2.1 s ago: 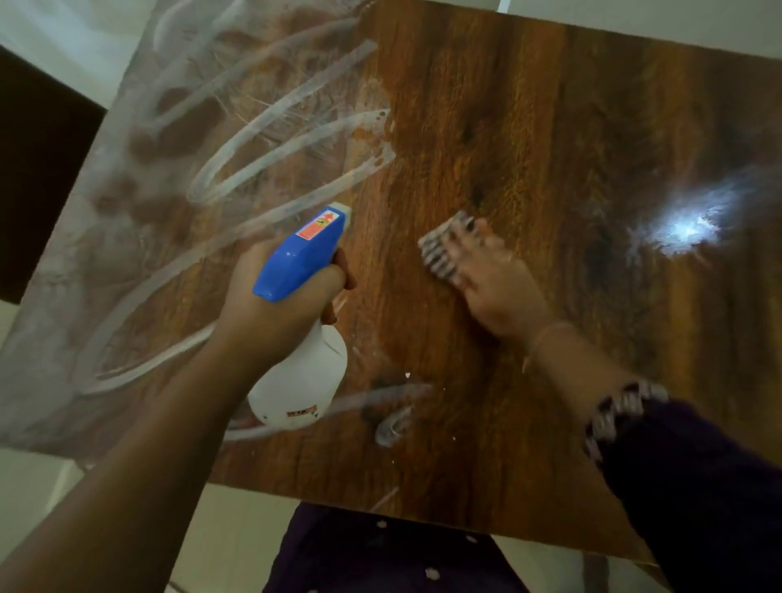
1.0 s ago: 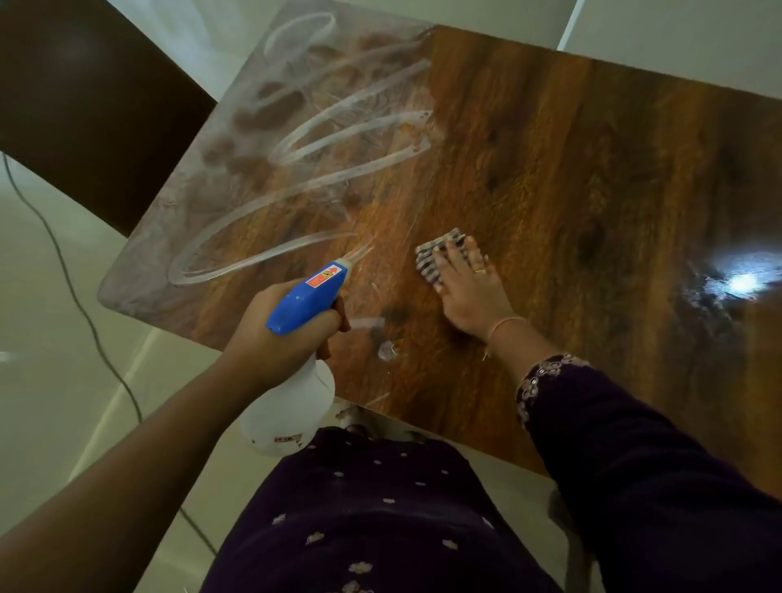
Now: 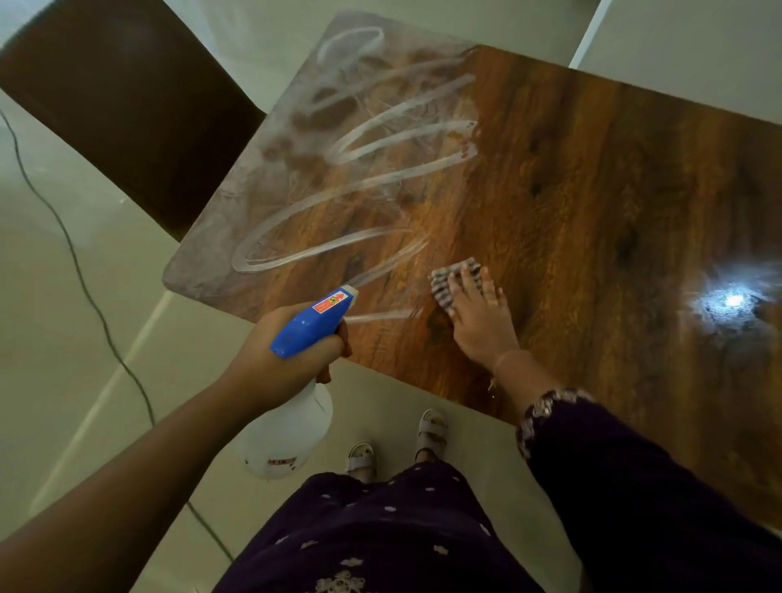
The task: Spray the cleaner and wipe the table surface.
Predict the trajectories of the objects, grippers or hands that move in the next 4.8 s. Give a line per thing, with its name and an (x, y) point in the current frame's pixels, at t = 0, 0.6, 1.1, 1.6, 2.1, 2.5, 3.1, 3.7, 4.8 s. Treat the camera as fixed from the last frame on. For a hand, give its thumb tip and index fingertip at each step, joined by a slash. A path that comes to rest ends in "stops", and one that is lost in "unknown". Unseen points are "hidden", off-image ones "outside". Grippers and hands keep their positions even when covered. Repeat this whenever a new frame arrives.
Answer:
white spray bottle with blue nozzle: (296, 397) (261, 396) (243, 385) (214, 388) (242, 353) (243, 342) (237, 345) (264, 345) (328, 280)
checkered cloth: (456, 282) (500, 369) (371, 339) (364, 339) (399, 324) (374, 333) (338, 346) (338, 325) (433, 220)
left hand: (341, 337)/(343, 342) (313, 337)/(311, 347) (291, 329)/(282, 345) (254, 332)/(261, 334) (268, 292)/(269, 276) (266, 278)/(266, 275) (269, 282)/(260, 300) (299, 286)/(296, 299) (372, 227)/(355, 249)
right hand: (455, 306)/(456, 273) (490, 392)/(505, 357) (376, 351)/(378, 314) (371, 363)/(371, 325) (413, 300)/(420, 267) unknown

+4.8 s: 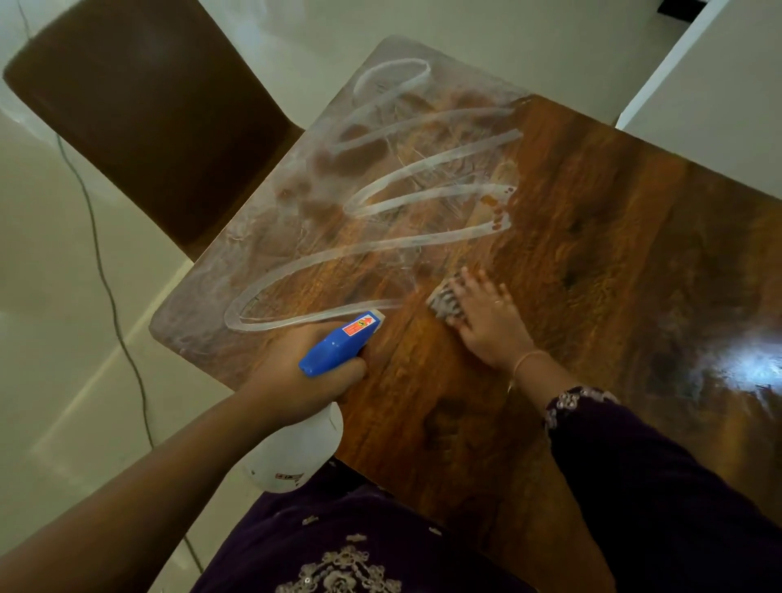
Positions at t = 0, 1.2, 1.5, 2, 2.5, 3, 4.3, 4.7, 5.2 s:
white spray bottle with blue nozzle: (307, 418) (287, 270) (280, 254) (263, 246) (240, 263) (205, 344) (61, 403) (24, 360) outside
checkered cloth: (450, 298) (526, 239) (379, 241) (498, 223) (479, 269) (411, 334) (399, 399) (353, 383) (191, 315)
left hand: (367, 365)/(347, 368) (344, 228)/(338, 238) (339, 220)/(334, 222) (323, 216)/(316, 213) (306, 236)/(299, 239) (271, 304)/(266, 316) (163, 376)/(142, 383) (122, 355)/(109, 355) (91, 312)/(67, 320)
right hand: (451, 313)/(452, 277) (510, 246)/(546, 233) (379, 255)/(393, 223) (484, 231)/(518, 214) (466, 278)/(498, 260) (404, 348)/(431, 318) (374, 405)/(422, 398) (330, 385)/(377, 383) (161, 333)/(212, 315)

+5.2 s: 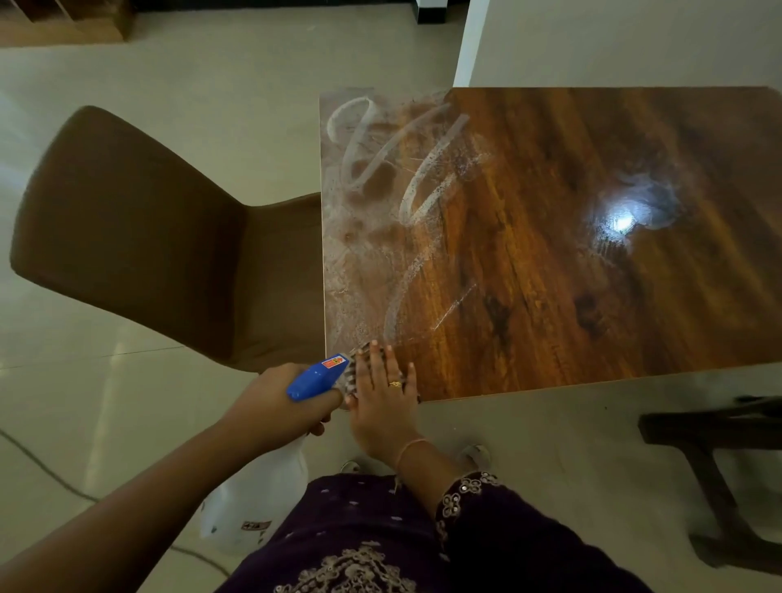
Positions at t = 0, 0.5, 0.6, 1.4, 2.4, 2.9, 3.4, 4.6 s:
white spray bottle with blue nozzle: (272, 456) (273, 449) (277, 449) (312, 413) (301, 392) (336, 345) (354, 303) (332, 235)
checkered cloth: (358, 373) (503, 326) (434, 328) (382, 321) (478, 245) (408, 260) (397, 240) (489, 184)
left hand: (346, 386)/(335, 404) (340, 375)/(332, 387) (341, 376)/(335, 387) (364, 347)/(354, 361) (349, 319)/(337, 332) (377, 284)/(367, 299) (382, 247)/(377, 259) (364, 195)/(364, 202)
right hand: (353, 399)/(366, 366) (485, 339)/(521, 321) (424, 346)/(451, 313) (390, 335)/(392, 295) (474, 260)/(490, 235) (415, 273)/(412, 241) (402, 255)/(402, 222) (478, 201)/(500, 183)

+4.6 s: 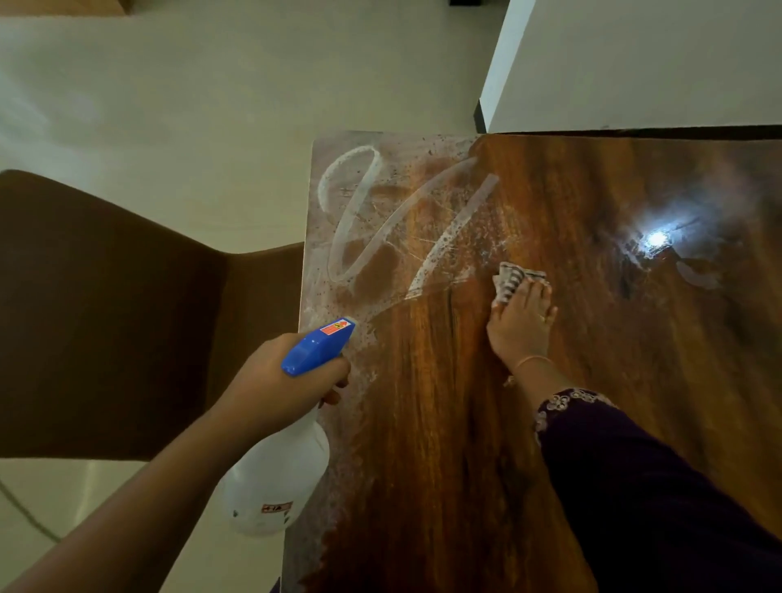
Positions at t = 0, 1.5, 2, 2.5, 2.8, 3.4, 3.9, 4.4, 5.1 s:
white spray bottle with blue nozzle: (287, 430) (354, 353) (331, 344) (347, 314) (364, 296) (397, 257) (395, 215) (390, 218) (383, 223)
checkered cloth: (517, 284) (499, 224) (478, 239) (401, 240) (487, 196) (489, 188) (487, 187) (488, 187) (412, 159)
left hand: (341, 358)/(340, 367) (376, 291)/(376, 310) (361, 277)/(350, 307) (369, 262)/(370, 275) (388, 243)/(386, 255) (430, 199)/(412, 225) (437, 163)/(425, 180) (415, 161)/(409, 182) (394, 171)/(393, 181)
right hand: (501, 306)/(532, 281) (484, 247)/(505, 212) (482, 253)/(491, 224) (409, 258)/(409, 225) (485, 207)/(497, 182) (482, 207)/(497, 177) (481, 207)/(497, 176) (481, 205)/(495, 176) (400, 179)/(416, 142)

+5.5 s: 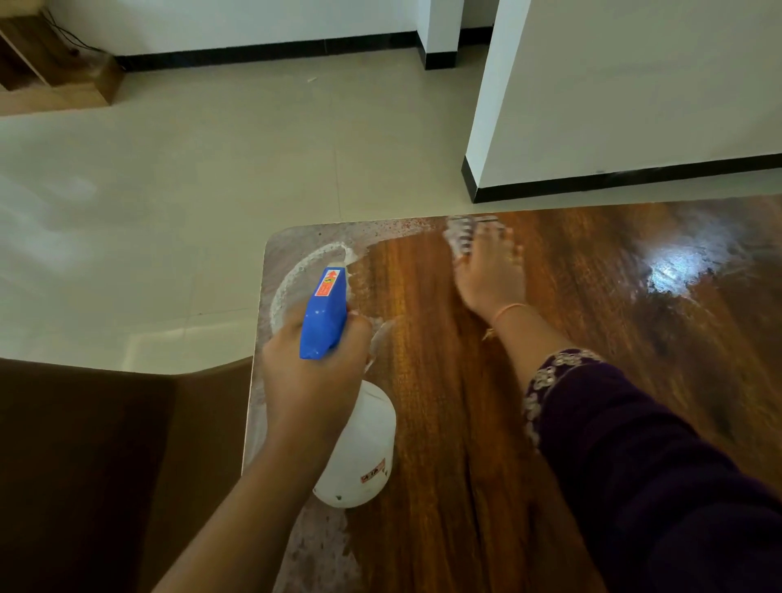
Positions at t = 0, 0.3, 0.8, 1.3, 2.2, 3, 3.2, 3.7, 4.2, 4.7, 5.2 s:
white spray bottle with blue nozzle: (348, 394) (343, 392) (340, 392) (339, 390) (248, 411) (199, 407) (203, 402) (182, 400) (180, 367) (172, 357) (176, 385)
checkered cloth: (470, 235) (425, 219) (470, 219) (415, 278) (401, 299) (400, 299) (401, 300) (403, 294) (342, 232) (285, 297) (288, 263)
left hand: (355, 309)/(350, 323) (356, 309)/(349, 326) (348, 309)/(342, 322) (340, 301)/(336, 319) (273, 311)/(279, 323) (236, 311)/(232, 337) (235, 310)/(233, 327) (211, 306)/(208, 329) (200, 277)/(205, 296) (196, 273)/(199, 287) (204, 299)/(210, 312)
right hand: (463, 255)/(484, 222) (416, 241)/(435, 200) (461, 240)/(483, 209) (419, 299)/(426, 261) (398, 331)/(409, 290) (399, 331)/(410, 291) (400, 332)/(411, 293) (401, 321)/(415, 285) (336, 255)/(351, 214) (297, 321)/(283, 278) (293, 284)/(287, 243)

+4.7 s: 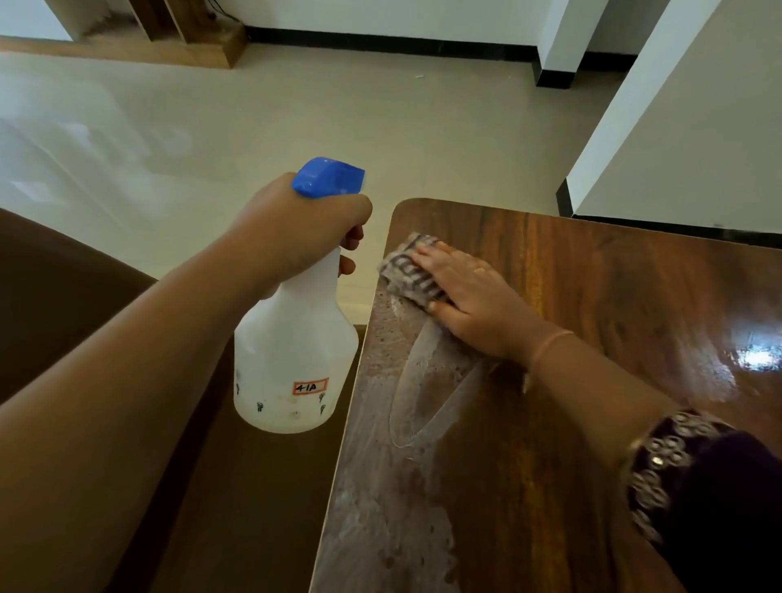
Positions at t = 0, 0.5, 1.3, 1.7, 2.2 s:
white spray bottle with blue nozzle: (307, 300) (306, 331) (271, 398) (265, 429) (259, 455)
checkered cloth: (413, 269) (416, 235) (379, 313) (426, 310) (436, 501)
left hand: (353, 213)/(355, 230) (359, 244)/(361, 260) (337, 302)/(336, 321) (338, 322)/(337, 342) (336, 347)/(332, 363)
right hand: (424, 297)/(412, 249) (417, 258)/(418, 213) (382, 341)/(366, 285) (448, 333)/(420, 281) (470, 550)/(416, 489)

